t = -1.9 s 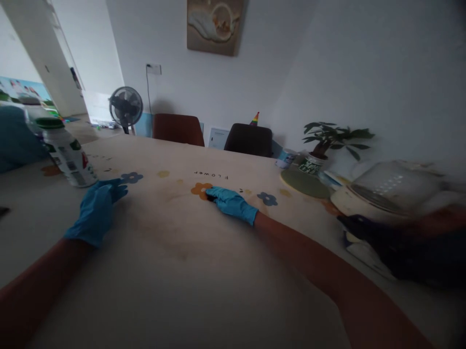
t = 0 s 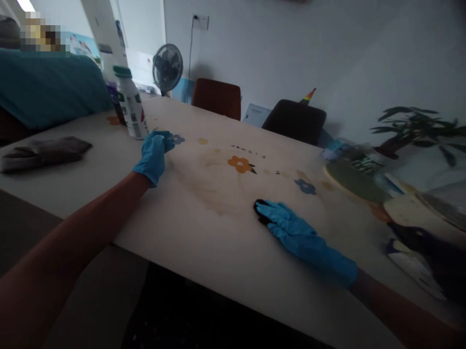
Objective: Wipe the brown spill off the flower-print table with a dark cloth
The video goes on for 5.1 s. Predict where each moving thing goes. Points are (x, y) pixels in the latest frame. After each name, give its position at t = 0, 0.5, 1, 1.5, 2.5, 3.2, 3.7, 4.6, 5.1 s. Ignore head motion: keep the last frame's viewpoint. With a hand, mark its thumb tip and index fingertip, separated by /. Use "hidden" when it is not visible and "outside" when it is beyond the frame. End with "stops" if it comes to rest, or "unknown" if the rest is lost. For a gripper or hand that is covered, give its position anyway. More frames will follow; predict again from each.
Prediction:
small black cleaning cloth: (261, 211) (193, 188) (178, 151) (231, 162) (231, 184) (188, 147) (261, 156) (249, 171) (176, 155)
left hand: (163, 136)/(165, 133) (155, 126)/(154, 129) (145, 125)/(145, 127) (152, 133)/(151, 133) (157, 131)/(157, 133) (155, 133)/(154, 135) (153, 138)/(154, 135) (160, 135)/(161, 134) (157, 136)/(157, 135)
right hand: (266, 221)/(253, 206) (197, 195)/(183, 189) (180, 153)/(173, 148) (232, 164)/(228, 161) (228, 188)/(225, 177) (190, 147)/(187, 147) (264, 161)/(260, 159) (250, 175)/(244, 173) (176, 156)/(174, 155)

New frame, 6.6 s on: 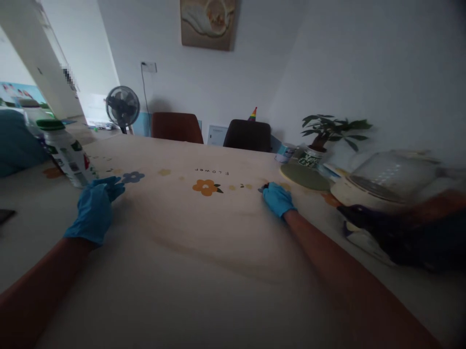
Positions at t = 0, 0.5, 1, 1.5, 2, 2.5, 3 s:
small black cleaning cloth: (264, 188) (235, 167) (166, 166) (134, 190) (171, 234) (151, 211) (135, 194)
right hand: (267, 191)/(266, 191) (237, 170)/(235, 171) (160, 172)/(164, 167) (138, 195)/(129, 192) (175, 245)/(159, 240) unknown

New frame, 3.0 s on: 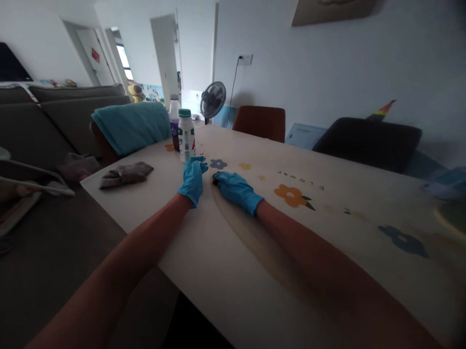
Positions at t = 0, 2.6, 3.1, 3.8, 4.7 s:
small black cleaning cloth: (216, 180) (307, 183) (230, 166) hidden (245, 217)
left hand: (200, 156)/(198, 160) (203, 168)/(205, 162) stops
right hand: (220, 183)/(211, 179) (307, 184)/(301, 185) (228, 168)/(226, 166) unknown

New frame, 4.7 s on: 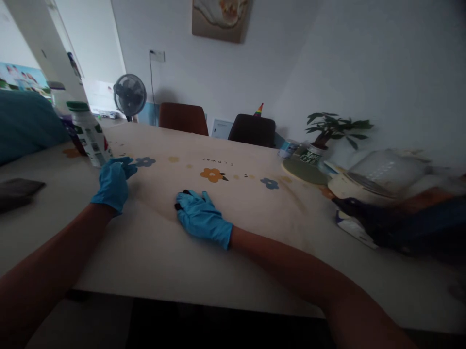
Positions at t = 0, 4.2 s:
small black cleaning cloth: (181, 202) (198, 152)
right hand: (178, 211)/(172, 199) (197, 153)/(196, 151)

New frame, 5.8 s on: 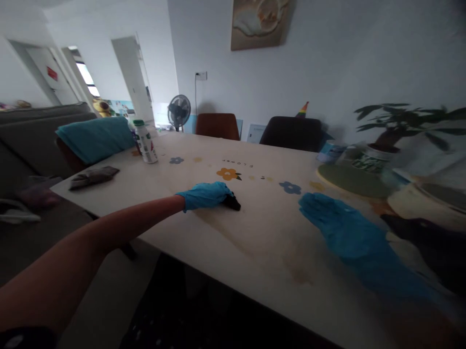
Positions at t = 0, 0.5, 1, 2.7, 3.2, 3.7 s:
small black cleaning cloth: (231, 202) (191, 186) (221, 231) (219, 185) (244, 206) (275, 231)
left hand: (219, 197)/(228, 195) (183, 187)/(195, 182) (210, 224)/(231, 225) (217, 186)/(219, 184) (214, 177)/(214, 177) (299, 221)/(300, 223)

